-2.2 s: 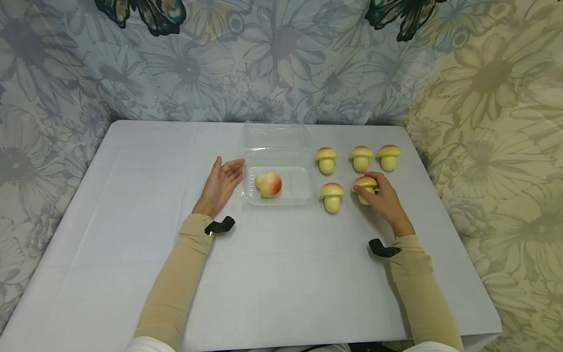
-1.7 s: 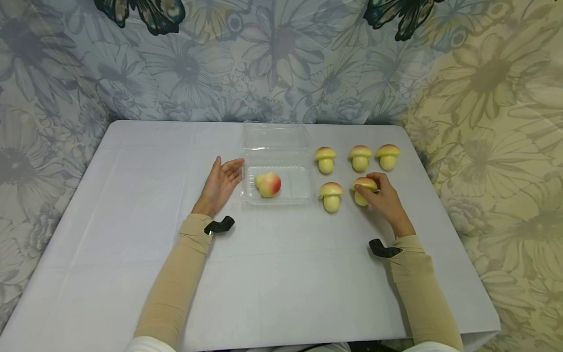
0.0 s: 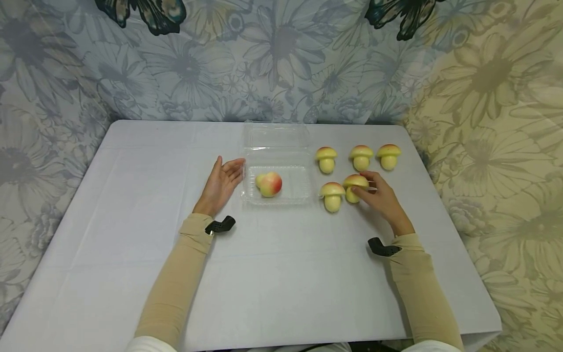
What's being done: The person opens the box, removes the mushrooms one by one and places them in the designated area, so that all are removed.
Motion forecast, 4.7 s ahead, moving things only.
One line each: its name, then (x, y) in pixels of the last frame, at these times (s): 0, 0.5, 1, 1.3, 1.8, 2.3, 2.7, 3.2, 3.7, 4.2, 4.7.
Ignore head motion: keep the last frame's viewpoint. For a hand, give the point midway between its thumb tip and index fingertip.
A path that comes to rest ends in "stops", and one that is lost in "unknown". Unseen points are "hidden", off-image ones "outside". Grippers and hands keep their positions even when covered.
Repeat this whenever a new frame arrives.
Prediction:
right hand: (366, 180) (371, 181) (374, 176) (376, 166) (371, 149) (362, 140) (355, 133) (345, 128) (331, 128) (316, 135) (301, 139)

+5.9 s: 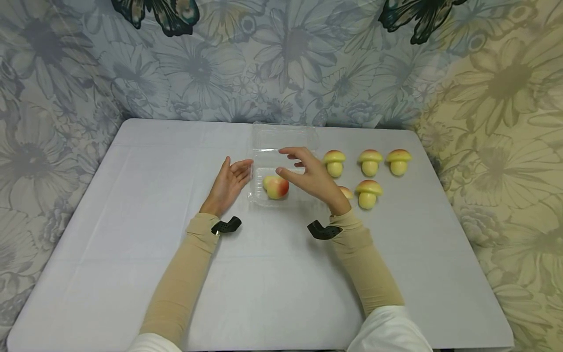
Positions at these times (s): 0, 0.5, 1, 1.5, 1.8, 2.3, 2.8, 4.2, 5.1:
right hand: (286, 161) (278, 173) (279, 177) (280, 180) (281, 180) (283, 181) (281, 183) stops

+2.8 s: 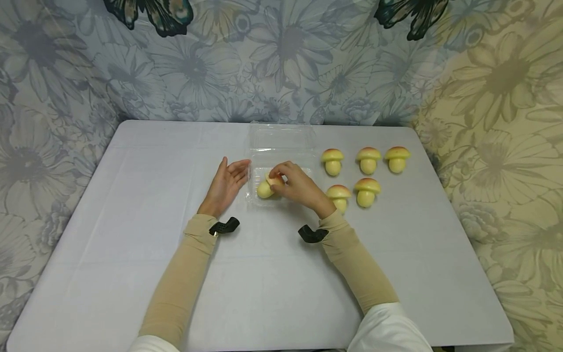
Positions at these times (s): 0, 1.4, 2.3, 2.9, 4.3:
yellow toy mushroom with reddish cap: (269, 187) (276, 186) (279, 186) (278, 185) (293, 171)
right hand: (278, 183) (278, 184) (280, 185) (280, 184) (291, 167)

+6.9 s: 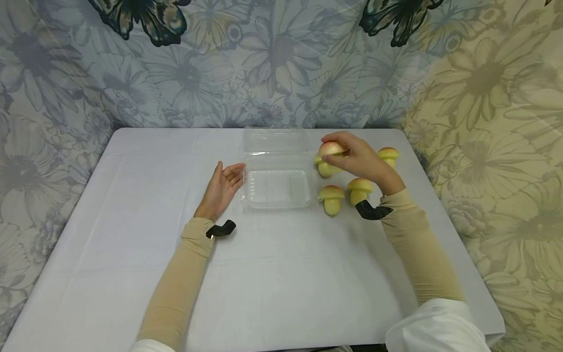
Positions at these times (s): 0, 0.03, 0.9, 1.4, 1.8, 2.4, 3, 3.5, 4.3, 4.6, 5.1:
yellow toy mushroom with reddish cap: (332, 154) (333, 153) (347, 152) (357, 152) (365, 151) (376, 151) (386, 154) (395, 157) (403, 162) (405, 165) (405, 168)
right hand: (331, 150) (332, 149) (347, 147) (356, 145) (365, 144) (377, 145) (386, 147) (396, 148) (404, 153) (405, 155) (405, 158)

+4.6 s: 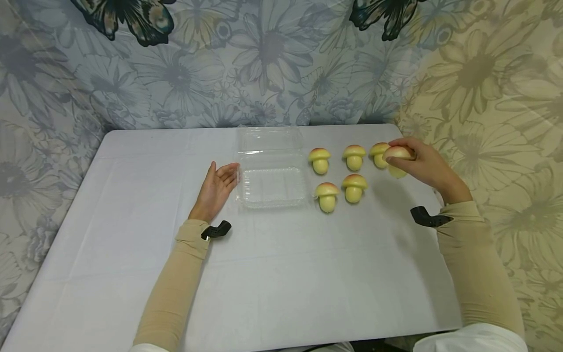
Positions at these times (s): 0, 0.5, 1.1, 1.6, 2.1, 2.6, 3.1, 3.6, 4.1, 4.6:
yellow toy mushroom with reddish cap: (398, 160) (398, 164) (397, 167) (398, 170) (398, 174) (394, 179) (390, 182) stops
right hand: (398, 151) (398, 154) (398, 157) (398, 160) (397, 164) (393, 168) (390, 172) stops

